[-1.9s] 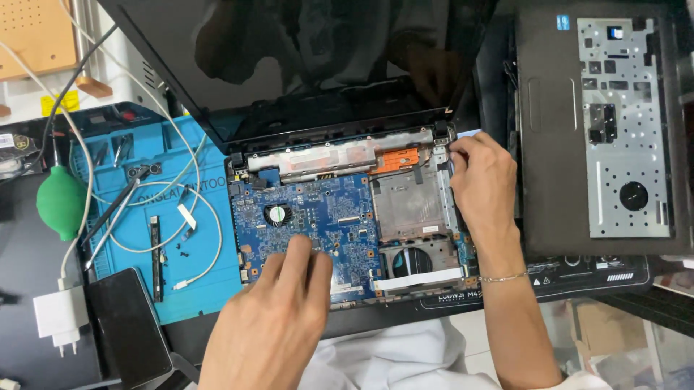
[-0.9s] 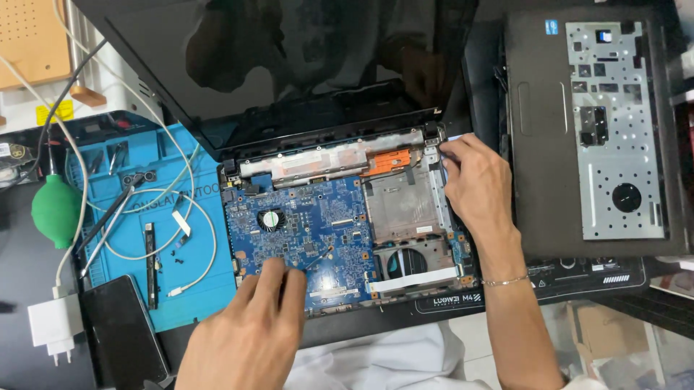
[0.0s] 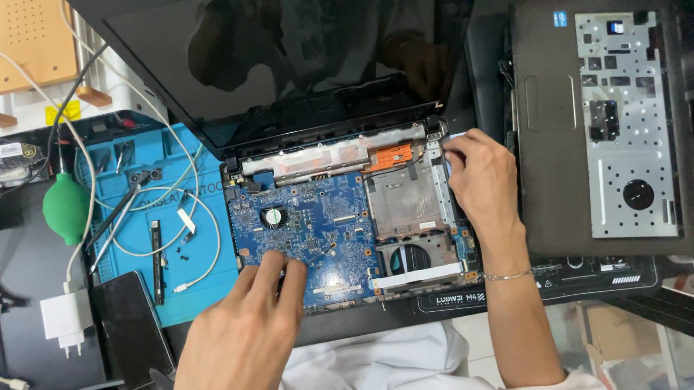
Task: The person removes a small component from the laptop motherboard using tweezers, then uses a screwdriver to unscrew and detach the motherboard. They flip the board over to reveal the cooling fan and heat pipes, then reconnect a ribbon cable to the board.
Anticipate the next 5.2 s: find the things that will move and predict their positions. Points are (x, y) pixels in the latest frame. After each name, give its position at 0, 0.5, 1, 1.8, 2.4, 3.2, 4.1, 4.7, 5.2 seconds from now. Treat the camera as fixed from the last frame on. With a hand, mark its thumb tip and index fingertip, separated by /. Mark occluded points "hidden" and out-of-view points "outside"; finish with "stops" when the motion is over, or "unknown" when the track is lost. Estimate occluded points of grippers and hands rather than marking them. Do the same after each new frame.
black-handled screwdriver: (307, 263) (302, 265) (307, 266) (315, 266) (262, 277) (279, 282) (235, 317) (246, 312) (238, 310)
left hand: (272, 309)/(284, 267) (288, 296)/(272, 288) (293, 300)/(303, 264) (300, 289)/(291, 260) (231, 305)/(213, 292) (243, 315)/(246, 308) (218, 341)/(228, 320) (220, 340)/(230, 318) (227, 334)/(234, 318)
right hand: (451, 152)/(447, 144) (453, 168)/(451, 160) (442, 175)/(449, 163) (450, 159)/(452, 146) (447, 153)/(447, 147) (267, 216)/(267, 209) (196, 264)/(188, 258) (262, 246)/(248, 224) (356, 236)/(366, 191)

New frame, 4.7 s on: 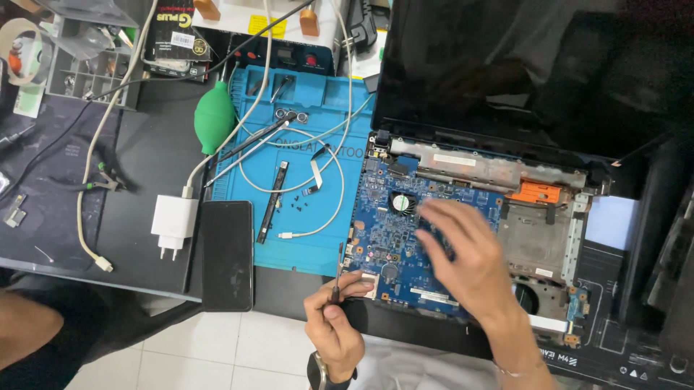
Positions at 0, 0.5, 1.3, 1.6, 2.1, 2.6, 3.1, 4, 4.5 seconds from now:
blue laptop motherboard: (410, 236) (421, 246) (424, 253) (422, 253) (434, 250) (441, 244) (461, 240) (563, 285) outside
black-handled screwdriver: (337, 284) (331, 279) (302, 283) (276, 247) (332, 210) (345, 207) stops
left hand: (333, 305)/(337, 286) (335, 301)/(337, 287) (309, 307)/(316, 290) (275, 272)/(275, 268) (330, 227)/(322, 232) (370, 262)/(373, 254) (390, 264)/(393, 254) (401, 269)/(411, 258) (444, 274)/(443, 261)
right hand: (417, 234)/(421, 209) (495, 260)/(517, 221) (491, 273)/(505, 224) (495, 271)/(505, 220) (517, 277)/(522, 237) (529, 281)/(536, 234) (599, 286)/(558, 239) (610, 292)/(603, 256) outside

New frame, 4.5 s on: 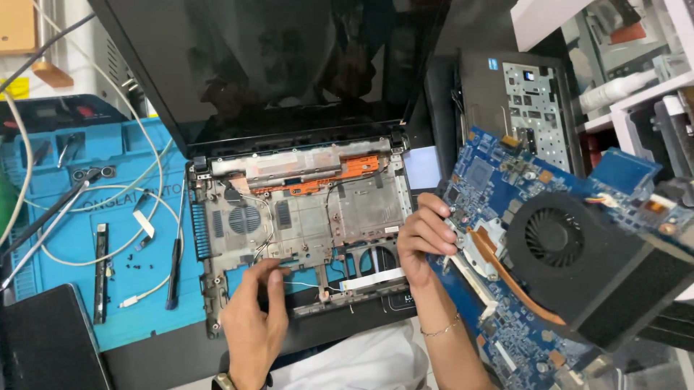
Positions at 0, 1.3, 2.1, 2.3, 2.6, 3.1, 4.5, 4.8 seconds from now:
blue laptop motherboard: (558, 260) (302, 224) (225, 239) (216, 242) (236, 242) (327, 233) (303, 259) (303, 232)
left hand: (275, 273)/(271, 261) (233, 299)/(247, 271) (199, 330)/(187, 299) (196, 335)/(178, 301) (232, 331)/(206, 298) (308, 316)/(326, 276) (216, 220)/(219, 202) (220, 264)/(201, 238)
right hand: (447, 211)/(451, 212) (374, 220)/(364, 193) (329, 242)/(335, 205) (333, 244)/(339, 195) (358, 227)/(352, 184) (400, 226)/(382, 207) (380, 249)/(357, 240) (371, 252)/(354, 238)

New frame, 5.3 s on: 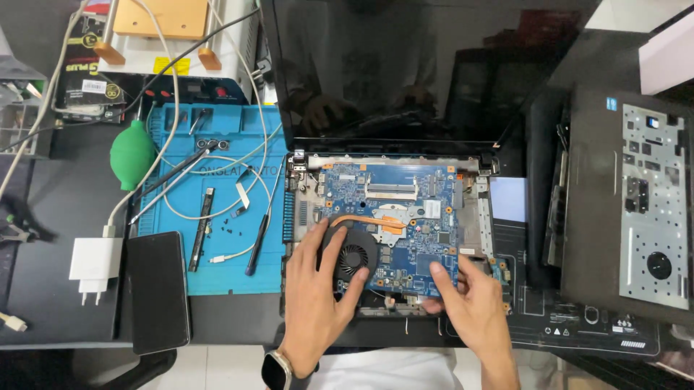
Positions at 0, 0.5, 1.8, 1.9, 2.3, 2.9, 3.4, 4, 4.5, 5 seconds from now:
black-handled screwdriver: (264, 223) (264, 223) (253, 227) (283, 235) (356, 223) (400, 221) hidden hidden hidden hidden
left hand: (361, 271)/(338, 230) (352, 271)/(339, 233) (245, 243)/(234, 237) (276, 250)/(269, 236) (345, 243)/(352, 219) (376, 248)/(387, 225) (392, 213)/(390, 217) (401, 222)/(404, 214) (384, 214)/(388, 202) (406, 217)/(408, 202)
right hand: (434, 268)/(427, 255) (436, 263)/(462, 286) (406, 243)/(417, 212) (408, 242)/(419, 212) (407, 244)/(415, 217) (409, 244)/(417, 217) (408, 245)/(417, 218) (398, 248)/(413, 218) (383, 237)/(392, 217) (384, 229)/(395, 205)

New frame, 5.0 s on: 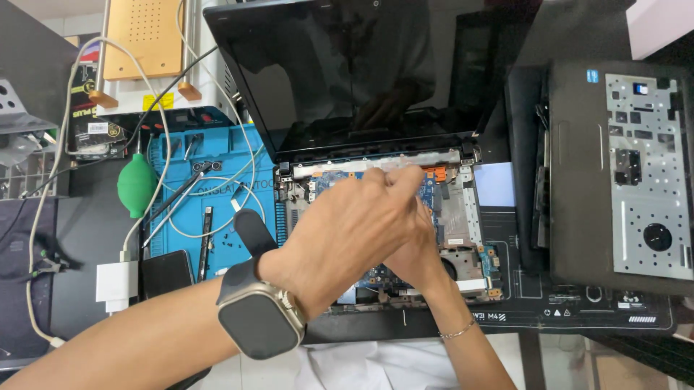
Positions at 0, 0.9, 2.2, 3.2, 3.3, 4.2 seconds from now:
left hand: (371, 217)/(370, 202) (384, 223)/(383, 203) (371, 234)/(367, 223) (376, 234)/(372, 219) (373, 237)/(367, 221) (367, 233)/(365, 220)
right hand: (368, 226)/(377, 202) (366, 234)/(379, 213) stops

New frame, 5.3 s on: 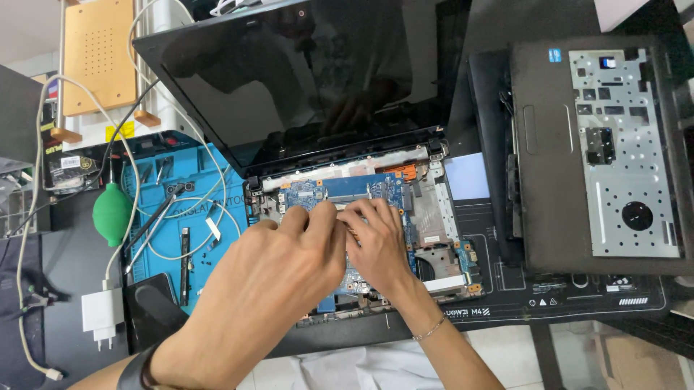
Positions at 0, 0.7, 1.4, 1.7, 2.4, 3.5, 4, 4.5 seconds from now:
black-handled screwdriver: (351, 232) (313, 230) hidden hidden hidden hidden hidden hidden
left hand: (298, 257)/(309, 232) (263, 265)/(276, 239) (329, 240)/(330, 224) (334, 237)/(335, 221) (346, 219)/(340, 210) (358, 262)/(356, 246) (360, 240)/(362, 223) (368, 247)/(375, 226)
right hand: (344, 230)/(341, 219) (333, 223)/(334, 219) (363, 243)/(370, 209) (362, 242)/(371, 210) (365, 248)/(375, 208) (380, 244)/(376, 209) (370, 249)/(375, 211) (369, 248)/(376, 216)

